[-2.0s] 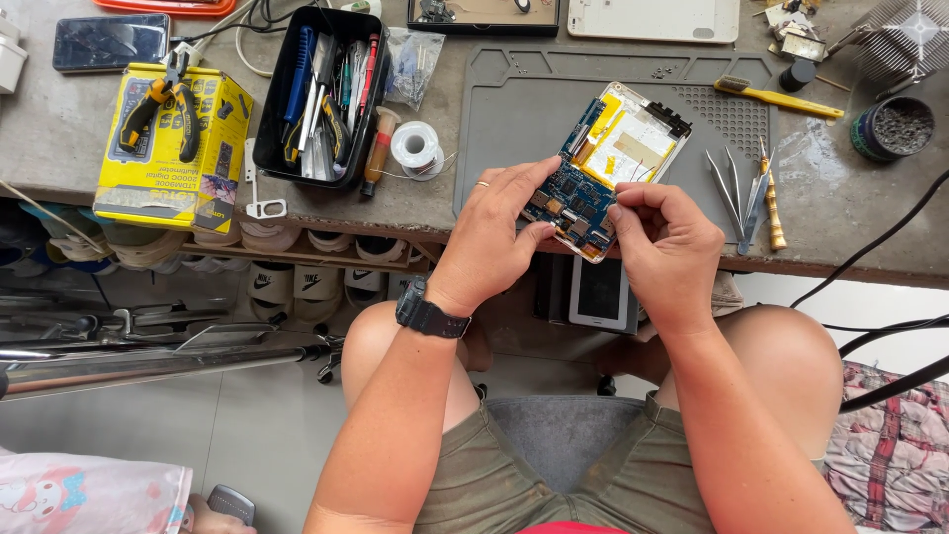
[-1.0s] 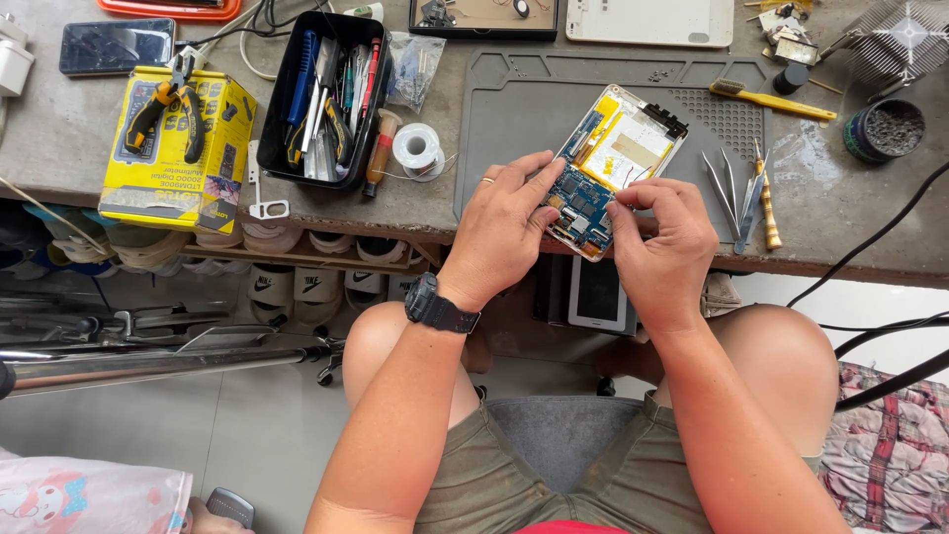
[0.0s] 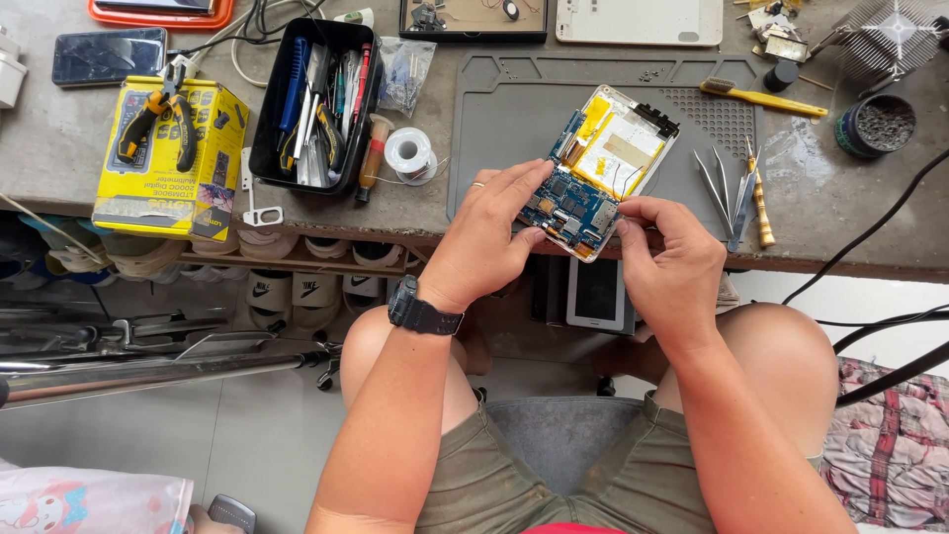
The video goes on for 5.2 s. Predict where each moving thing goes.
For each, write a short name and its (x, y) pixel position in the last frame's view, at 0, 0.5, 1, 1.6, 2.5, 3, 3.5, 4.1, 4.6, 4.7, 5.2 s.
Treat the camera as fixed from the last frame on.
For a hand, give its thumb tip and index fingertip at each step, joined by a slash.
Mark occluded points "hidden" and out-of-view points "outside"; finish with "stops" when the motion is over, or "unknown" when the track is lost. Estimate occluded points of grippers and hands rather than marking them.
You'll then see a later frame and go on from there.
left hand: (542, 236)/(556, 165) (542, 235)/(554, 160) (543, 236)/(557, 163) (545, 237)/(557, 157) (544, 236)/(556, 157) (543, 236)/(556, 156) (543, 236)/(556, 156) (621, 266)/(554, 147) (616, 246)/(543, 130) (613, 244)/(546, 131) (610, 243)/(538, 136)
right hand: (625, 218)/(624, 210) (624, 218)/(626, 209) (617, 219)/(622, 209) (618, 217)/(623, 209) (615, 217)/(622, 208) (615, 217)/(621, 209) (615, 217)/(622, 208) (644, 214)/(633, 194) (658, 218)/(638, 198) (657, 218)/(638, 197) (663, 202)/(663, 179)

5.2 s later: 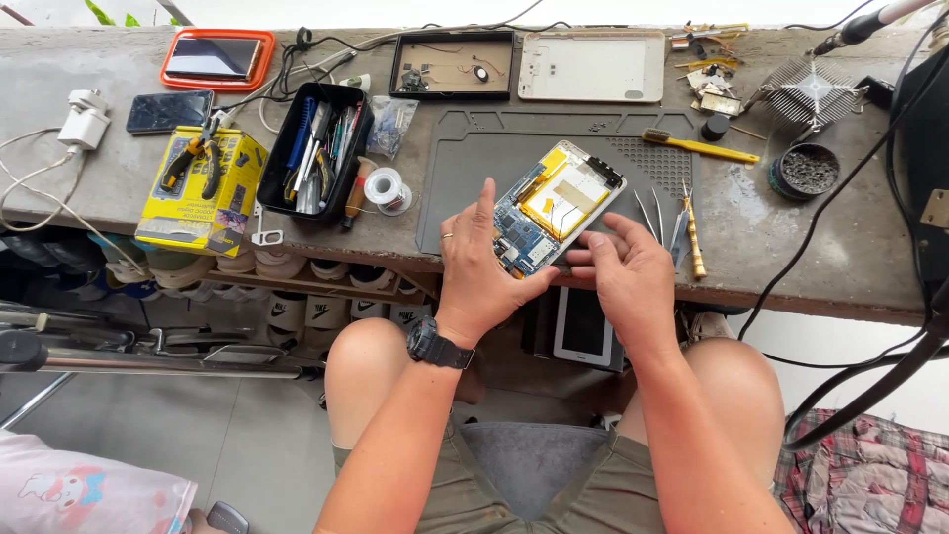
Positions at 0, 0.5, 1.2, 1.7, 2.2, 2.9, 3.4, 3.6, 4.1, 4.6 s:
opened white tablet body with yellow-taped battery: (553, 209) (542, 173) (520, 186) (502, 198) (518, 184) (521, 164) (532, 160) (540, 160) (553, 166) (558, 174)
blue circuit board: (520, 237) (505, 221) (484, 210) (471, 211) (471, 211) (485, 216) (484, 219) (481, 223) stops
left hand: (555, 271)/(487, 176) (553, 262)/(460, 163) (529, 254)/(420, 173) (521, 253)/(434, 179) (517, 252)/(434, 181) (516, 262)/(449, 182) (514, 263)/(447, 183) (515, 265)/(448, 184) stops
right hand: (597, 235)/(605, 216) (562, 185)/(560, 176) (553, 230)/(558, 231) (531, 233)/(539, 233) (546, 220)/(556, 225) (541, 197)/(547, 191) (555, 185)/(559, 183) (564, 181)/(567, 177) (580, 180)/(584, 176) (589, 185)/(592, 182)

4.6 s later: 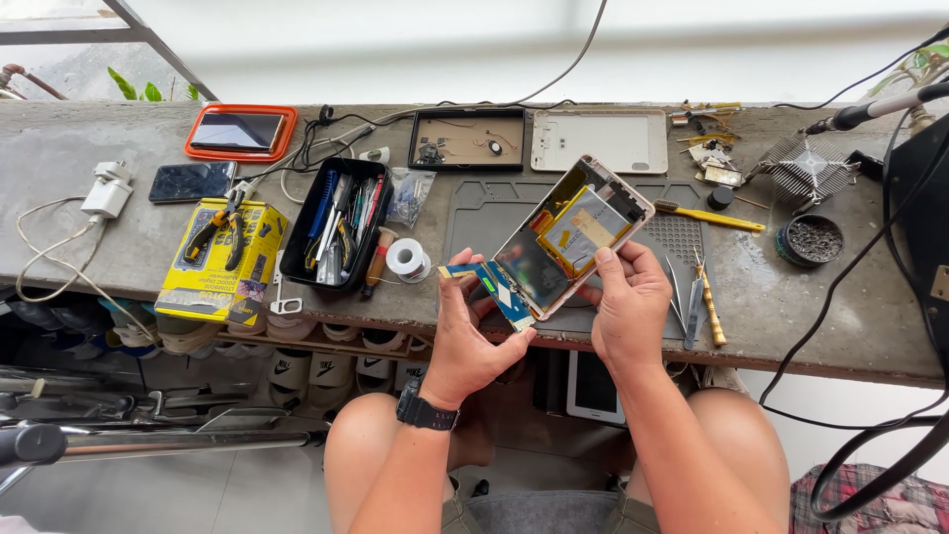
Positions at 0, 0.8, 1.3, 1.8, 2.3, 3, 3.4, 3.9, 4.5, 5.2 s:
opened white tablet body with yellow-taped battery: (572, 237) (585, 230) (623, 223) (631, 251) (596, 267) (583, 268) (586, 265) (584, 266) (578, 267) (573, 260)
blue circuit board: (504, 294) (476, 290) (490, 281) (497, 279) (479, 274) stops
gold-handled precision screwdriver: (709, 306) (709, 306) (709, 306) (709, 306) (709, 306) (704, 265) (711, 256) (771, 292) stops
metal tweezers: (692, 307) (692, 307) (692, 307) (692, 307) (692, 307) (692, 307) (679, 293) (663, 275) (647, 279) (585, 276)
left hand: (531, 333)/(466, 251) (505, 329)/(432, 243) (523, 309)/(451, 232) (525, 295)/(474, 244) (550, 307)/(544, 286) (552, 307)/(547, 288) (591, 329)/(542, 269) (580, 339)/(540, 288) (590, 330)/(579, 333) (577, 327)/(583, 325)
right hand: (603, 249)/(606, 245) (621, 242)/(622, 238) (672, 236)/(670, 233) (679, 244)/(679, 231) (640, 247)/(651, 218) (709, 284)/(710, 278) (705, 285)/(702, 279) (662, 287)/(666, 273) (651, 272)/(652, 264) (595, 282)/(592, 276)

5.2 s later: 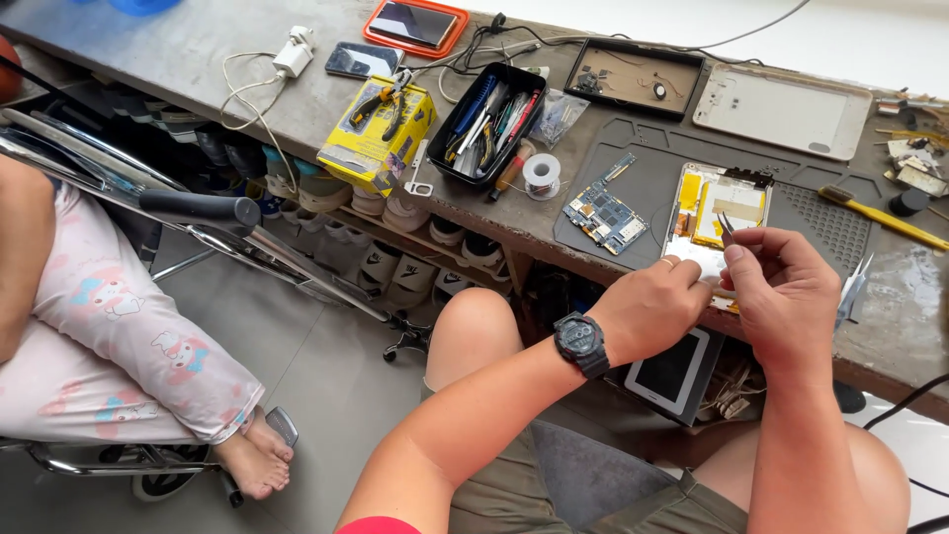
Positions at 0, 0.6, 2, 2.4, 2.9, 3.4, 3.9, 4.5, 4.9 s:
metal tweezers: (731, 237) (808, 255) (658, 239) (687, 257) (724, 324) (715, 313) (717, 309) (717, 311) (708, 313)
left hand: (694, 291)/(700, 292) (611, 220)/(610, 220) (506, 67)/(506, 73) (676, 265)/(675, 268) (669, 264)/(687, 255) (683, 291)/(693, 277) stops
right hand: (735, 249)/(733, 243) (804, 266)/(828, 259) (646, 251)/(644, 245) (678, 294)/(695, 261) (729, 331)/(730, 323) (712, 316)/(714, 308) (716, 312)/(708, 301) stops

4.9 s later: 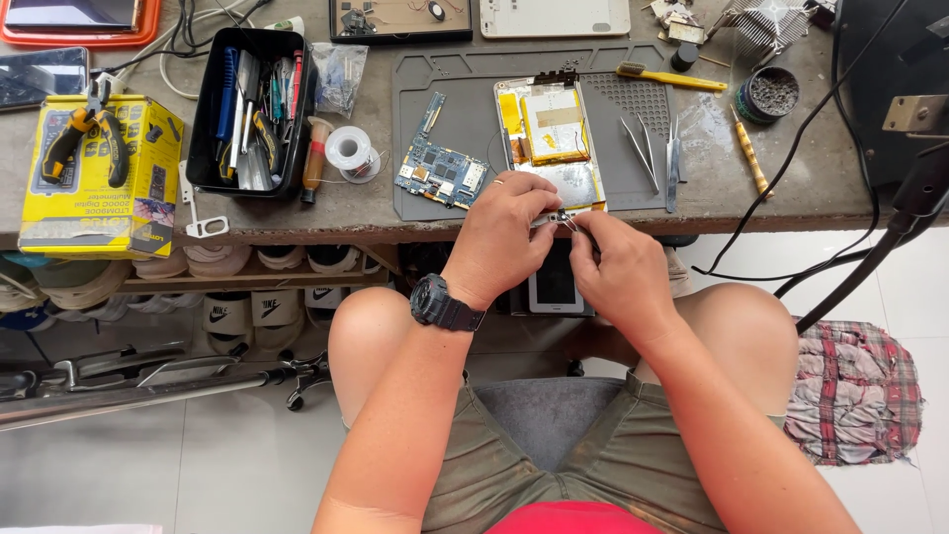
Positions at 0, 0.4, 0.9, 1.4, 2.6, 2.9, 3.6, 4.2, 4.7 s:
metal tweezers: (580, 233) (579, 232) (586, 224) (586, 229) (587, 231) (583, 234) (584, 219) (623, 206) (628, 175)
small component with flex cable: (562, 217) (562, 217) (562, 217) (562, 217) (562, 217) (562, 217) (562, 216) (559, 216) (555, 193)
left hand: (550, 223)/(556, 207) (549, 223)/(556, 207) (549, 225)/(554, 208) (547, 225)/(552, 209) (547, 224)/(553, 208) (548, 224)/(554, 209) (552, 219)/(551, 210) (556, 208)/(555, 210) (544, 186)/(544, 196)
right hand: (581, 234)/(574, 225) (580, 234)/(572, 225) (583, 223)/(581, 221) (580, 229)/(582, 223) (579, 230)/(584, 225) (576, 232)/(582, 230) (581, 216)/(583, 217) (624, 213)/(622, 206) (627, 183)/(632, 160)

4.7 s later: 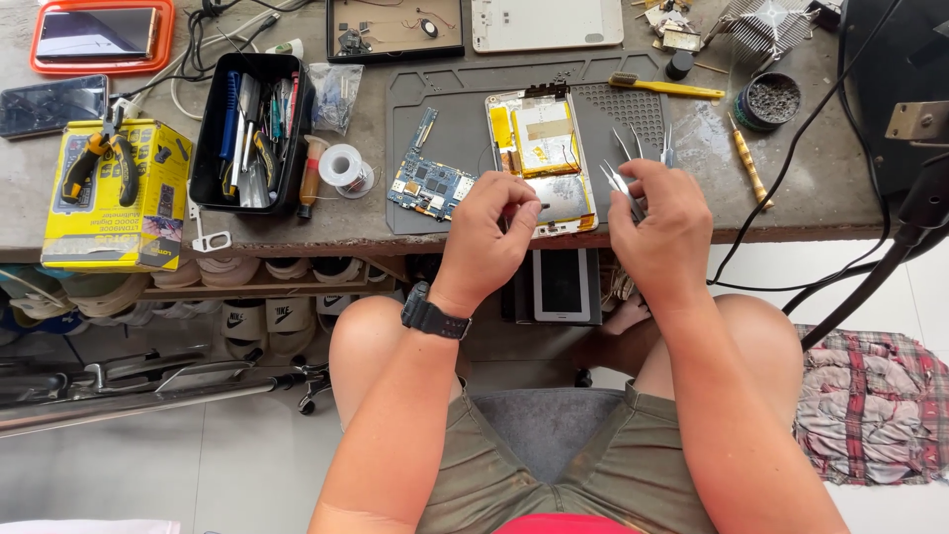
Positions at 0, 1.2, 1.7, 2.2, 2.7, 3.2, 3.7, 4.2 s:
small component with flex cable: (540, 208) (568, 224) (570, 223) (562, 220) (558, 222) (501, 115) (457, 9) hidden
left hand: (533, 200)/(534, 209) (570, 230)/(573, 208) (552, 215)/(566, 214) (551, 214)/(555, 215) (552, 217)/(553, 214) (473, 171)/(465, 152) (406, 165)/(404, 153) (428, 179)/(431, 172)
right hand: (621, 194)/(625, 172) (585, 223)/(594, 208) (582, 222)/(585, 205) (574, 214)/(573, 205) (563, 218)/(564, 208) (501, 114)/(503, 104) (461, 4)/(458, 4) (623, 203)/(618, 198)

